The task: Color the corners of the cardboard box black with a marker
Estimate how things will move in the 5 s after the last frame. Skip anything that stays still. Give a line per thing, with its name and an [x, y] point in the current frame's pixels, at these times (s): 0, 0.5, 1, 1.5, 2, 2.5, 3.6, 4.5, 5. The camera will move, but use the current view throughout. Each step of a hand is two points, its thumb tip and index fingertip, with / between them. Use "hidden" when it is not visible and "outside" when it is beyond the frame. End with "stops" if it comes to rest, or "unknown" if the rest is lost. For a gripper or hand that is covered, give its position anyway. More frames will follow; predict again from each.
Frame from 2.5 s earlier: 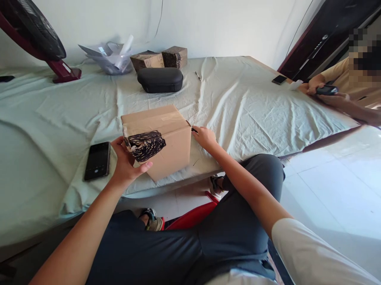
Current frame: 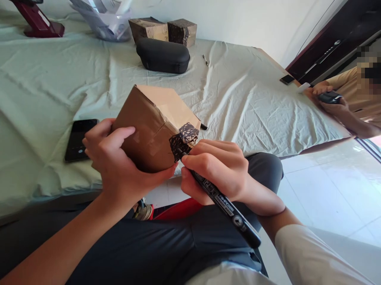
cardboard box with a blackened corner: [156, 127] [158, 127] [160, 125] [148, 117] [147, 111] [143, 111] [142, 108] stops
black marker pen: [221, 202] [225, 201] [223, 207] [219, 145] [218, 123] [222, 118] [203, 126] [200, 124] [200, 124]
black smartphone: [80, 140] [80, 140] [80, 140] [80, 140] [80, 140] [80, 140] [85, 139] [75, 126] [68, 117]
left hand: [173, 168]/[135, 130] [175, 171]/[134, 134] [176, 171]/[134, 134] [166, 156]/[120, 119] [150, 148]/[113, 111] [139, 144]/[112, 104] [109, 136]/[100, 122] unknown
right hand: [185, 167]/[185, 173] [184, 170]/[186, 173] [175, 174]/[182, 171] unknown

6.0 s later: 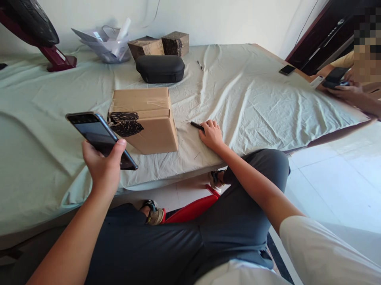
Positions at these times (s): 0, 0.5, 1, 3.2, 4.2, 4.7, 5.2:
cardboard box with a blackened corner: [145, 120] [145, 120] [145, 120] [167, 127] [183, 133] [177, 142] [173, 136]
black smartphone: [101, 141] [109, 141] hidden [98, 147] stops
left hand: [125, 143]/[102, 140] [132, 143]/[110, 141] unknown
right hand: [200, 130]/[200, 126] [200, 130]/[200, 126] [200, 130]/[200, 126] [190, 161]/[182, 138] unknown

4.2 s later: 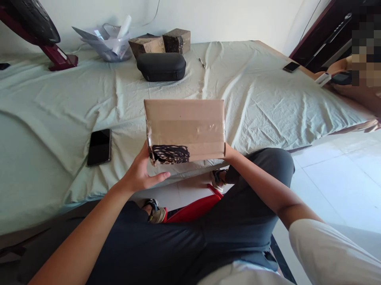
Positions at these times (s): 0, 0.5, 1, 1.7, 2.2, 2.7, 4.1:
cardboard box with a blackened corner: [185, 131] [178, 141] [175, 135] [158, 131] [159, 129] [160, 131] [174, 128]
black marker pen: hidden hidden hidden [198, 123] [207, 126] [214, 116] [242, 124]
left hand: [168, 173]/[164, 141] [159, 157]/[162, 142] [167, 167]/[156, 134] [154, 146]/[139, 125] [155, 146]/[139, 123] [155, 146]/[136, 121] [176, 165]/[145, 127]

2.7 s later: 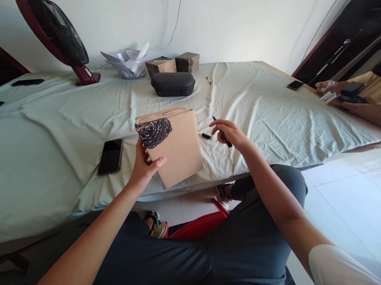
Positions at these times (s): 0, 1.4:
cardboard box with a blackened corner: [171, 146] [184, 145]
black marker pen: [222, 131] [254, 147]
left hand: [165, 159]/[148, 134] [183, 179]/[158, 141]
right hand: [216, 129]/[209, 127] [207, 152]/[215, 153]

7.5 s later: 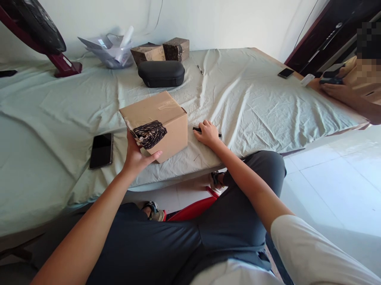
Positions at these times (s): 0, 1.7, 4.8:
cardboard box with a blackened corner: [156, 127] [162, 137] [166, 148]
left hand: [165, 154]/[141, 125] [149, 148]/[145, 148] [136, 172]/[155, 163]
right hand: [195, 131]/[198, 130] [196, 136]/[184, 129] [201, 156]/[193, 150]

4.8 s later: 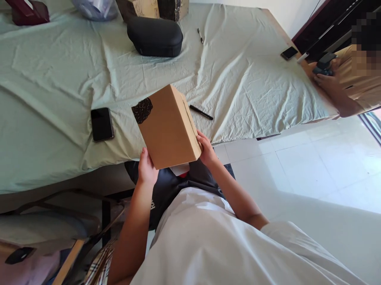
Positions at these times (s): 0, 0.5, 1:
cardboard box with a blackened corner: [167, 127] [170, 116] [172, 110]
left hand: [144, 145]/[157, 139] [156, 144]/[163, 133] [154, 120]/[147, 110]
right hand: [196, 136]/[189, 130] [199, 121]/[192, 124] [195, 105]/[188, 99]

